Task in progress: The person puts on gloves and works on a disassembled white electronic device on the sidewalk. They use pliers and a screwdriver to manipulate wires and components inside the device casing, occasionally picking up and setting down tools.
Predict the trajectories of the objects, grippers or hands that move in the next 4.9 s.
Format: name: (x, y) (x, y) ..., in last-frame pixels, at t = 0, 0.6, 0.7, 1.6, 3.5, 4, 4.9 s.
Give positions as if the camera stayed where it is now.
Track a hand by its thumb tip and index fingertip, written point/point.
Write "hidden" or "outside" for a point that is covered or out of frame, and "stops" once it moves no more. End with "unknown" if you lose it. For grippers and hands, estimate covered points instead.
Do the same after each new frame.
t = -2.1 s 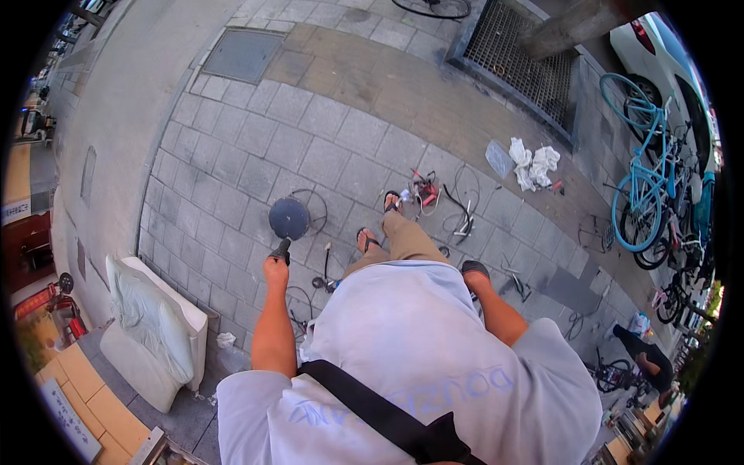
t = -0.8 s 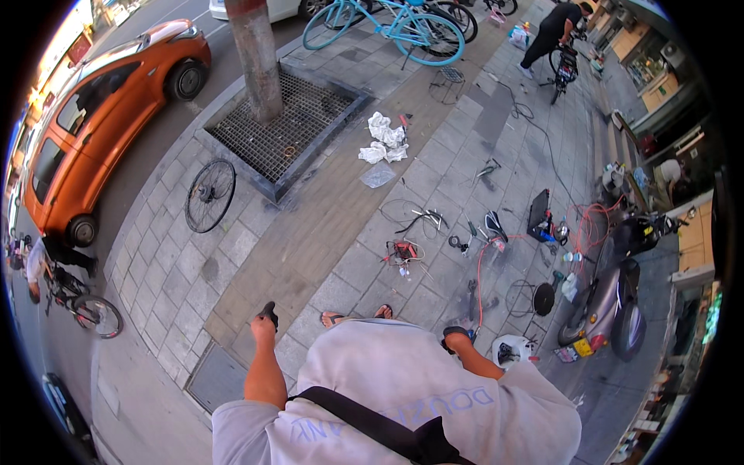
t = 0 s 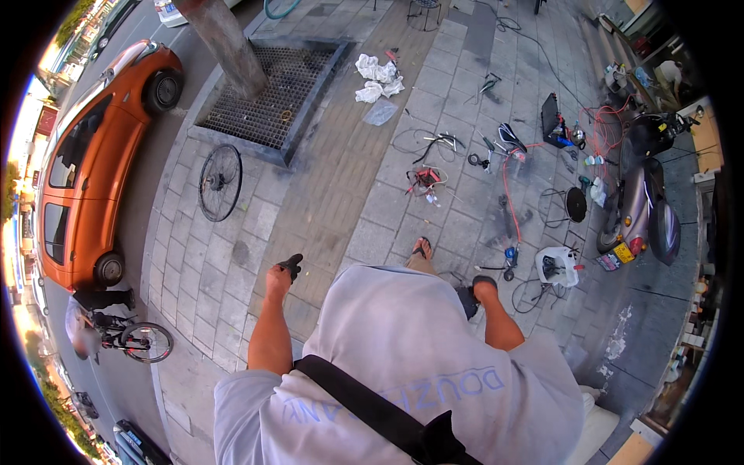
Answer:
left hand: (290, 266)/(296, 262) (290, 271)/(296, 271) (288, 246)/(296, 248) (347, 134)/(349, 133) outside (365, 7)/(368, 16) (362, 11)/(375, 13)
right hand: (476, 290)/(476, 290) (457, 298)/(464, 293) (454, 264)/(474, 264) (368, 88)/(363, 95) outside/(351, 7) (336, 6)/(338, 13) outside/(366, 4)

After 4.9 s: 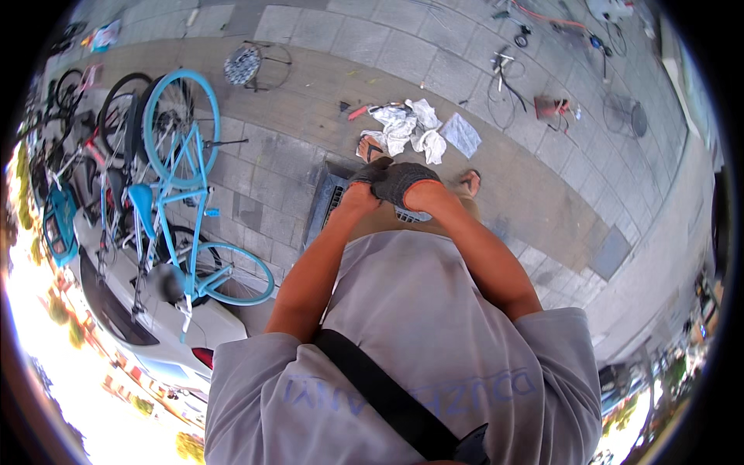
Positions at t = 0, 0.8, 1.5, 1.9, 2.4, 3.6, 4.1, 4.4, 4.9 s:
flat red-handled tool: (357, 113) (357, 113) (357, 113) (357, 113) (357, 113) (349, 103) (373, 52) (395, 84) (408, 67)
left hand: (386, 186)/(390, 161) (361, 181)/(363, 162) (333, 97)/(334, 92) (329, 88)/(329, 80) (332, 78)/(332, 70) (335, 110)/(333, 107) (347, 86)/(352, 83) (375, 82)/(385, 83) (401, 69)/(401, 74)
right hand: (379, 190)/(385, 184) (372, 216)/(377, 209) (434, 116)/(432, 107) (473, 99)/(470, 105) (375, 109)/(376, 107) (355, 103)/(359, 105) (371, 57)/(367, 51) (391, 89)/(391, 78) (423, 103)/(423, 114)

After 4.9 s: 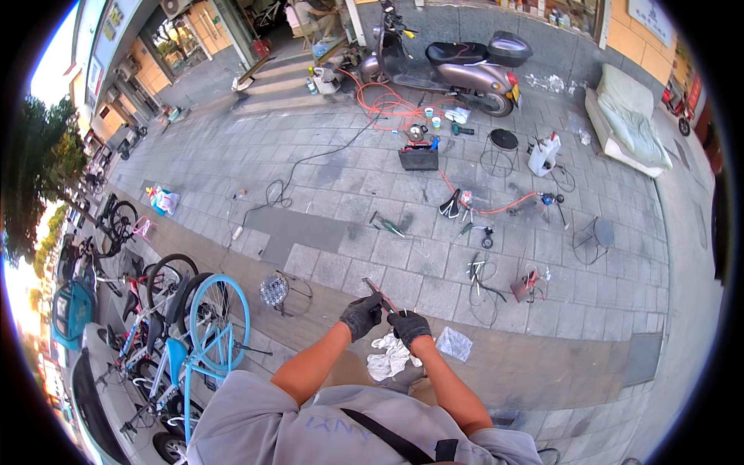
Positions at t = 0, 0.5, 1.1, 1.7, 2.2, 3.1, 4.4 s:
flat red-handled tool: (379, 295) (363, 254) (318, 175) (330, 111) (341, 85) (312, 77) hidden
left hand: (375, 297)/(376, 301) (363, 254)/(367, 262) (317, 196)/(322, 196) (270, 176)/(272, 177) (259, 144)/(259, 148) (274, 86)/(273, 90) (311, 59)/(315, 62)
right hand: (390, 317)/(394, 326) (370, 279)/(372, 283) (324, 188)/(327, 195) (338, 121)/(338, 122) (347, 94)/(348, 95) (330, 79)/(334, 83) (311, 67)/(312, 67)

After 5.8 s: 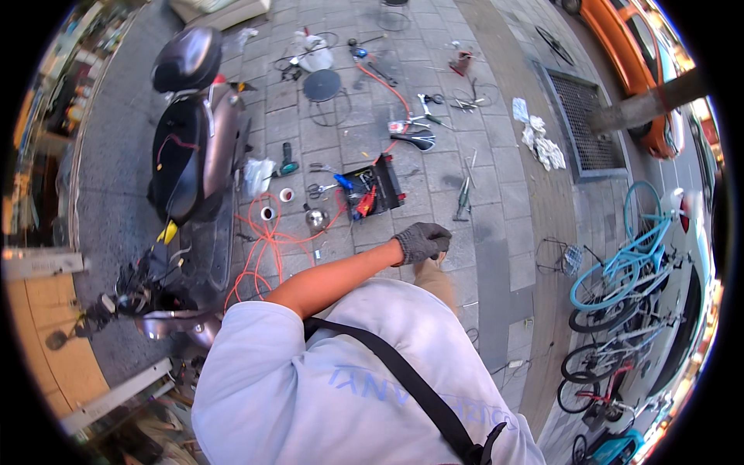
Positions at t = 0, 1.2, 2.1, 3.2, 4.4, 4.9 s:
black three-way hex wrench: hidden (533, 152) (411, 3) (331, 41) (345, 18) (306, 28)
left hand: (449, 244)/(451, 239) (469, 73)/(466, 75) outside/(392, 3) outside/(365, 6) (356, 19)/(354, 24) (346, 17)/(347, 24)
right hand: (465, 351)/(464, 354) (539, 155)/(538, 160) (422, 4)/(424, 5) (335, 34)/(336, 35) (340, 13)/(340, 17) (311, 27)/(306, 30)

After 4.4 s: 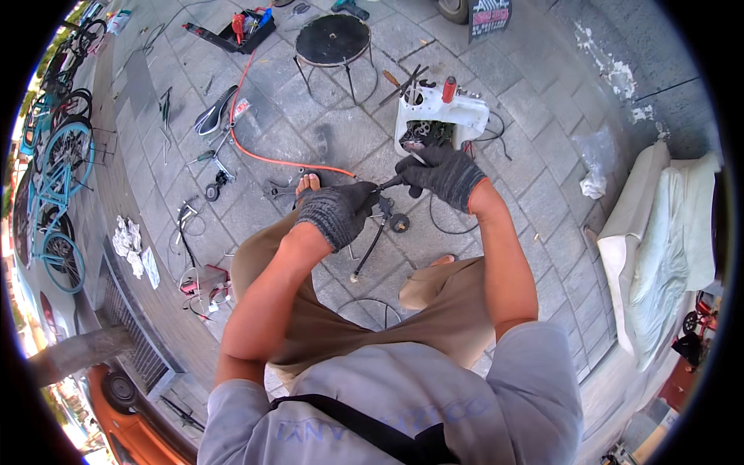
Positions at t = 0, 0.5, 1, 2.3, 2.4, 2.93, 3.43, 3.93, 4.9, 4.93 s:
white plastic jug holding tools: (439, 119) (439, 119) (439, 119) (439, 119) (439, 119) (439, 119) (439, 119) (440, 117) (421, 134) (420, 133)
black three-way hex wrench: (393, 183) (448, 77) (420, 67) hidden hidden (411, 61) hidden hidden hidden hidden
left hand: (362, 202)/(362, 189) (403, 206)/(391, 193) (410, 220)/(400, 207) (422, 230)/(410, 218) (424, 233)/(409, 218) (428, 243)/(417, 219) (424, 240)/(424, 218) (432, 131)/(427, 112) (433, 139)/(434, 142) (434, 140)/(434, 143)
right hand: (405, 175)/(401, 169) (439, 85)/(451, 86) (433, 77)/(435, 80) (419, 85)/(430, 84) (418, 82)/(430, 83) (427, 83)/(419, 66) (441, 73)/(446, 73) (443, 83)/(443, 83) (440, 129)/(442, 128) (440, 130)/(442, 130)

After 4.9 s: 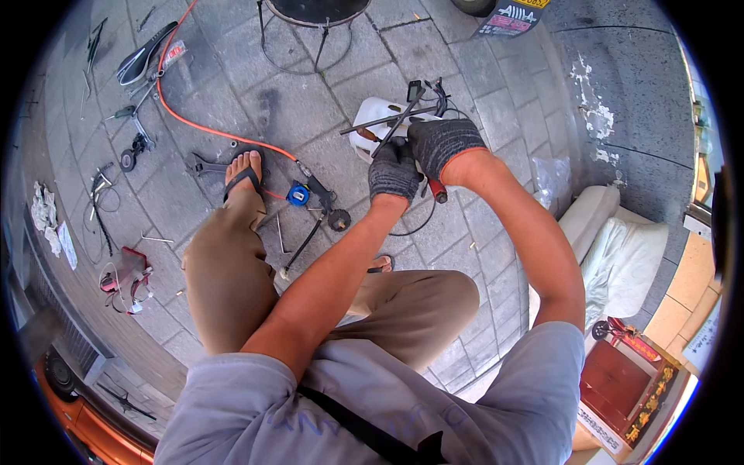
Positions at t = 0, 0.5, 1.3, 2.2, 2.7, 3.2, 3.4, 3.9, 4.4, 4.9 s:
white plastic jug holding tools: (387, 128) (393, 137) (390, 146) (393, 150) (395, 149) (396, 149) (397, 149) (395, 149) (386, 155) (386, 152)
left hand: (405, 145)/(403, 146) (399, 161)/(397, 165) (405, 189)/(402, 191) (401, 192)/(397, 189) (403, 191)/(402, 192) (401, 186)/(400, 187) (401, 189)/(399, 191) (400, 183)/(393, 192) (396, 199)/(387, 204) (399, 199)/(395, 201)
right hand: (426, 151)/(426, 148) (422, 166)/(420, 163) (412, 193)/(409, 185) (413, 207)/(412, 194) (410, 206)/(411, 198) (406, 194)/(411, 190) (410, 196)/(412, 188) (408, 185)/(413, 184) (410, 193)/(411, 191) (412, 196)/(416, 198)

